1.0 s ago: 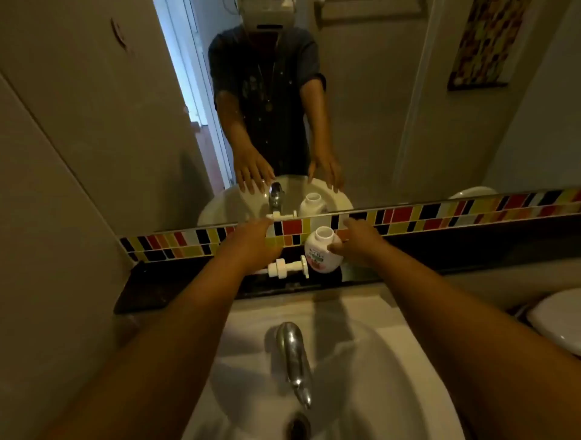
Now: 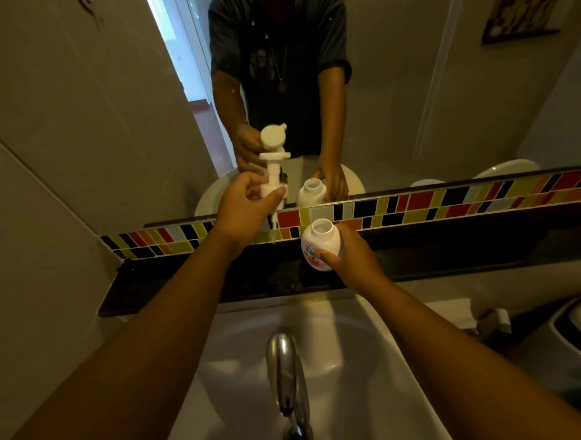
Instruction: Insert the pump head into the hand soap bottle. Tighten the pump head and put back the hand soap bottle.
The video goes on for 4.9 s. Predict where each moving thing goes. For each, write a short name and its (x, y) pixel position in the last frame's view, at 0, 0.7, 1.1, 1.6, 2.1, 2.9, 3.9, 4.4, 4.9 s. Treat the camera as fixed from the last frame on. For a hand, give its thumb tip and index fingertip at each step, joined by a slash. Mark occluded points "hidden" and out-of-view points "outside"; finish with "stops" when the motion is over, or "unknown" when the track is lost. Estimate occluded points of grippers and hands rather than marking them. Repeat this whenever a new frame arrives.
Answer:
white pump head: (273, 165) (315, 197) (321, 202) (320, 214) (320, 214) (319, 215) (318, 214) (317, 214) (313, 215)
left hand: (282, 188)/(272, 181) (324, 211)/(311, 198) (326, 219)/(316, 203) (321, 232)/(315, 211) (323, 234)/(314, 211) (318, 234)/(307, 211) (331, 232)/(318, 207) (329, 232)/(318, 206) (313, 255)/(306, 221)
right hand: (312, 251)/(326, 230) (310, 249)/(326, 230) (311, 251)/(330, 230) (311, 250)/(330, 229) (315, 251)/(327, 227) (315, 251)/(326, 227) (316, 250)/(322, 225) (316, 249)/(320, 226) (333, 218)/(326, 178)

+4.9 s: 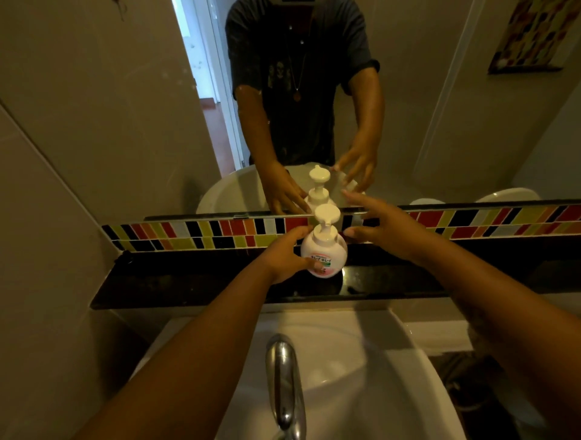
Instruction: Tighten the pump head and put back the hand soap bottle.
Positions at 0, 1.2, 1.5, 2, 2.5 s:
white hand soap bottle: (324, 255) (312, 258) (288, 258) (267, 255) (267, 249)
white pump head: (326, 223) (310, 225) (287, 226) (265, 222) (265, 217)
left hand: (321, 264)/(316, 229) (308, 266)/(304, 238) (286, 268)/(282, 238) (264, 261)/(258, 233) (258, 250)/(252, 234)
right hand: (346, 229)/(342, 187) (325, 227)/(321, 213) (303, 228)/(296, 213) (266, 230)/(268, 202) (278, 248)/(281, 235)

